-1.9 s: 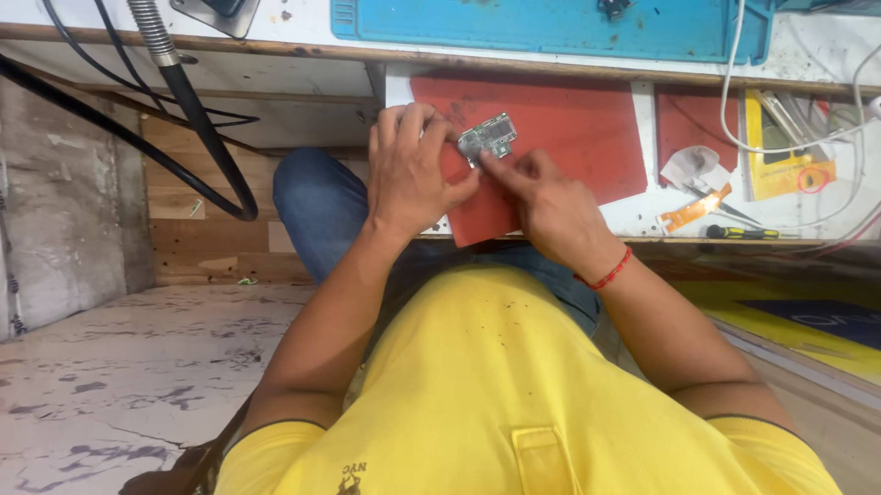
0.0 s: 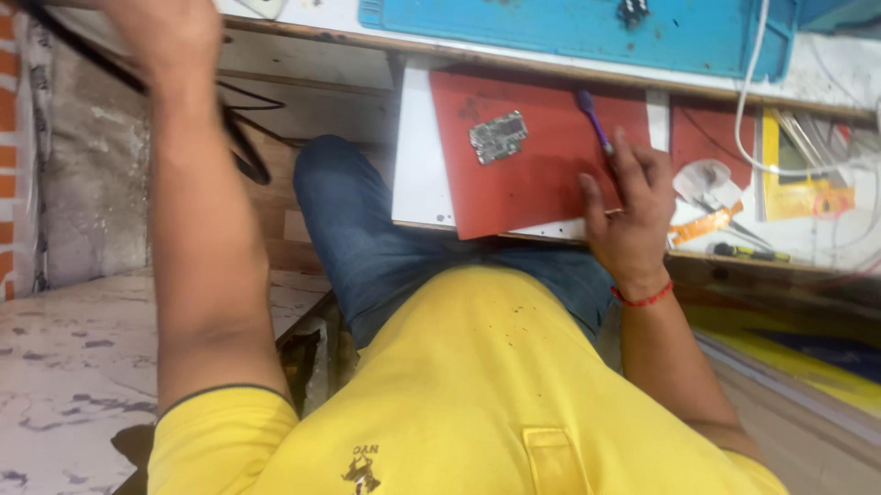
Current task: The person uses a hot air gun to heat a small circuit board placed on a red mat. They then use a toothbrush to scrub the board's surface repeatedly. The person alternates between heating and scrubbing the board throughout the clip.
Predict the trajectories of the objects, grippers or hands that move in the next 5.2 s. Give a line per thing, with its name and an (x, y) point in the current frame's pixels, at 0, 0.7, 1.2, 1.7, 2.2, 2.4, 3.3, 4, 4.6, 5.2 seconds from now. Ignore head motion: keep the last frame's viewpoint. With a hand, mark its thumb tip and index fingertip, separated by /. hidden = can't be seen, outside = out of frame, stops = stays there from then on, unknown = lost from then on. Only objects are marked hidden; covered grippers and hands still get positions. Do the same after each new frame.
black hot air gun with hose: hidden (481, 162) (374, 165) (385, 151) (405, 175) (404, 173) (390, 164) (400, 175) (397, 163) (398, 162)
purple and green toothbrush: (602, 138) (631, 138) stops
right hand: (586, 172)/(618, 123) (509, 183)/(519, 148) (544, 132)/(530, 87) (533, 137)/(526, 100) stops

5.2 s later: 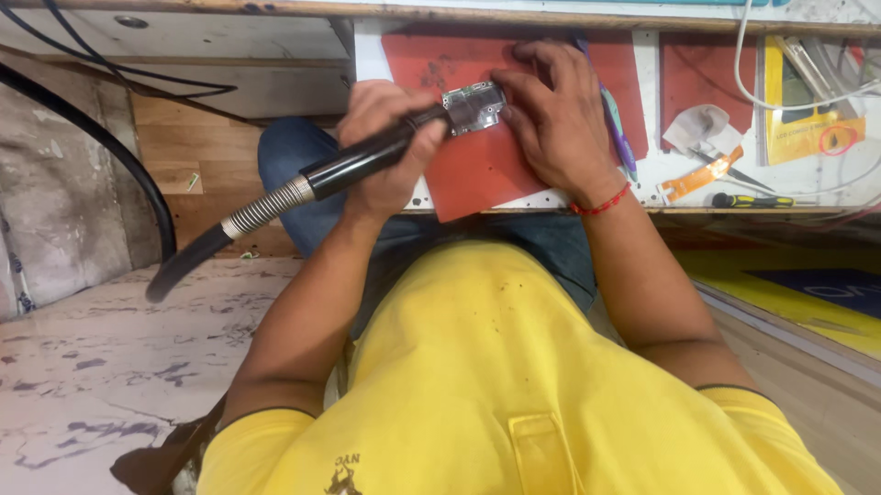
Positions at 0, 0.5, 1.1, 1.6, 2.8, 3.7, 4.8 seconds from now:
black hot air gun with hose: (370, 157) (358, 149) (358, 157) (359, 149) (373, 160) (393, 164) (371, 155)
left hand: (440, 129)/(427, 104) (438, 125)/(423, 102) (433, 128)/(417, 101) (437, 121)/(422, 96) (448, 140)/(434, 111) (470, 157)/(449, 106) (438, 134)/(425, 106)

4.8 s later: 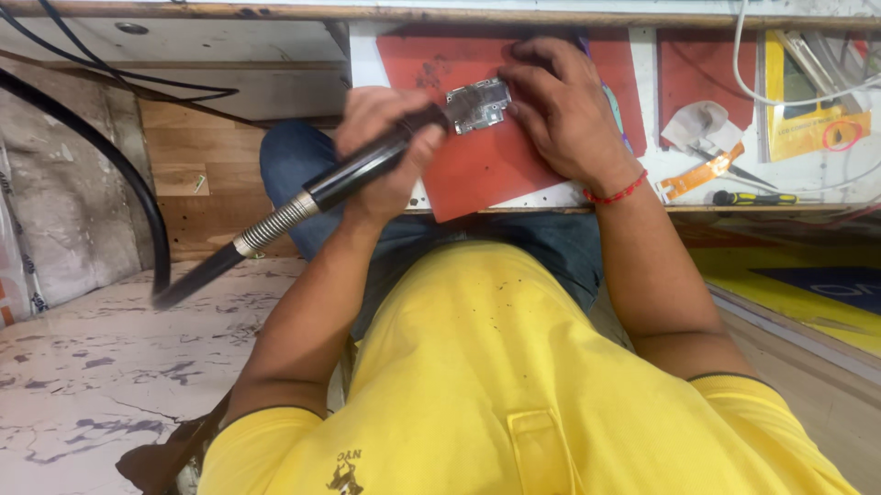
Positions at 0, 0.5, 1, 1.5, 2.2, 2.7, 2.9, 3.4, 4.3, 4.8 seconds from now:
right hand: (514, 111)/(508, 74) (520, 105)/(513, 69) (518, 112)/(510, 73) (506, 129)/(498, 85) (508, 116)/(500, 82) (508, 116)/(504, 83) (508, 111)/(503, 73) (512, 107)/(505, 68) (509, 115)/(506, 81) (510, 114)/(505, 78)

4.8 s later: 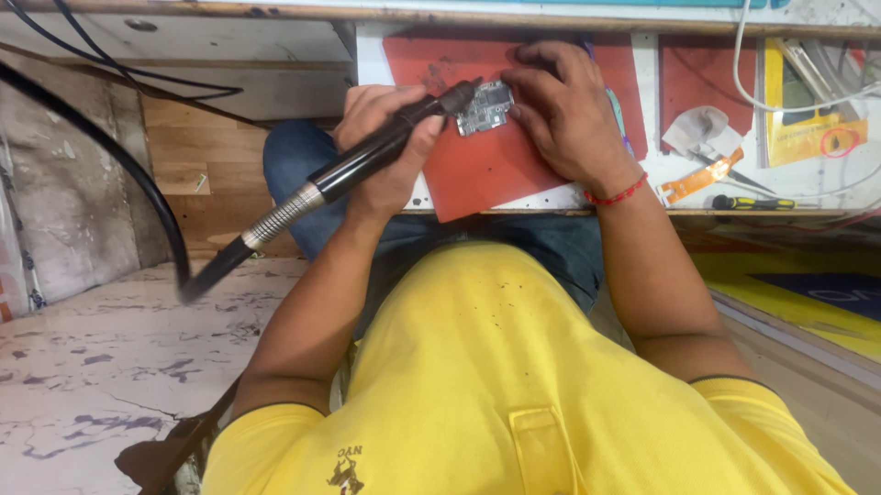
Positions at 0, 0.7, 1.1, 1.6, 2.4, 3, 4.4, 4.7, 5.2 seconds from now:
black hot air gun with hose: (372, 151) (382, 162) (371, 158) (378, 154) (377, 159) (381, 154) (387, 168) (376, 160) (370, 153)
small circuit board: (485, 107) (481, 106) (483, 102) (485, 103) (480, 101) (479, 90) (477, 105) (479, 110) (481, 113)
left hand: (448, 128)/(427, 99) (457, 141)/(436, 108) (445, 132)/(430, 100) (452, 134)/(435, 104) (449, 138)/(433, 101) (450, 135)/(433, 103) (452, 145)/(432, 110) (450, 143)/(431, 107) (445, 133)/(427, 103)

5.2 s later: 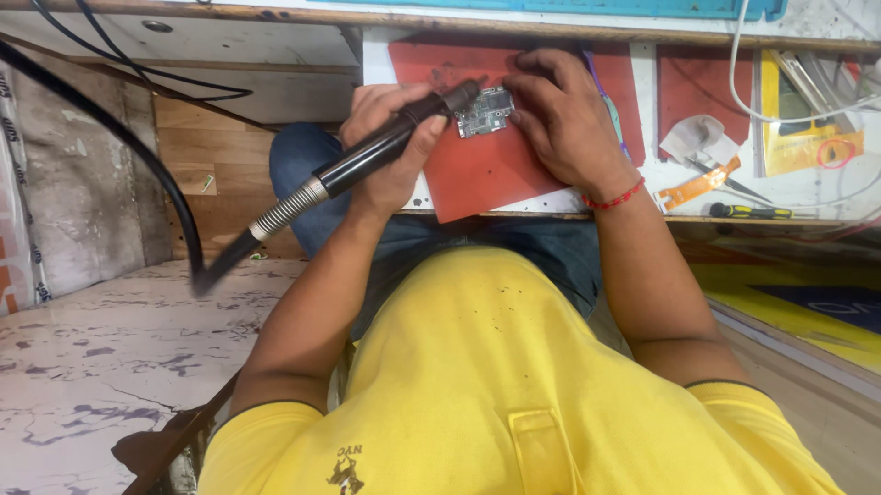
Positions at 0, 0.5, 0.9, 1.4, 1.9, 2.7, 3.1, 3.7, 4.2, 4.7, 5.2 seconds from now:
black hot air gun with hose: (376, 148) (376, 149) (383, 155) (384, 146) (379, 148) (394, 161) (380, 148) (394, 171) (381, 163) stops
left hand: (450, 130)/(433, 100) (451, 132)/(433, 103) (457, 138)/(438, 104) (458, 137)/(441, 105) (457, 136)/(439, 102) (454, 137)/(439, 101) (456, 135)/(436, 103) (460, 152)/(443, 114) (453, 142)/(435, 109) (460, 148)/(441, 112) (453, 152)/(436, 117)

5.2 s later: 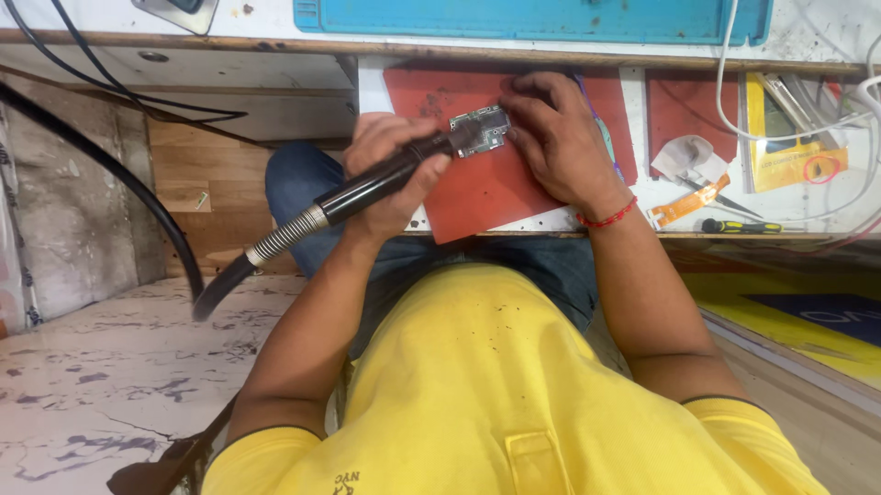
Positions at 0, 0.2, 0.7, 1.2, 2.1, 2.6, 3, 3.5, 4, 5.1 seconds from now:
black hot air gun with hose: (377, 180) (373, 176) (377, 184) (383, 185) (373, 178) (385, 191) (416, 195) outside outside outside
purple and green toothbrush: (603, 136) (603, 136) (603, 136) (603, 136) (603, 136) (603, 136) (603, 136) (572, 138) (548, 153) hidden
small circuit board: (479, 131) (480, 129) (477, 123) (476, 122) (480, 127) (467, 131) (467, 131) (467, 131) (467, 131) (501, 123)
left hand: (451, 166)/(434, 132) (448, 163)/(431, 130) (454, 171)/(439, 140) (455, 174)/(442, 141) (444, 158)/(426, 127) (456, 183)/(434, 142) (381, 203)/(390, 181) outside outside (490, 154)/(467, 108)
right hand: (509, 130)/(504, 95) (510, 129)/(504, 92) (510, 128)/(503, 92) (507, 129)/(502, 92) (508, 131)/(506, 97) (485, 162)/(488, 102) (479, 184)/(468, 129) (562, 146)/(569, 116) (557, 151)/(549, 130) (549, 176)/(514, 123)

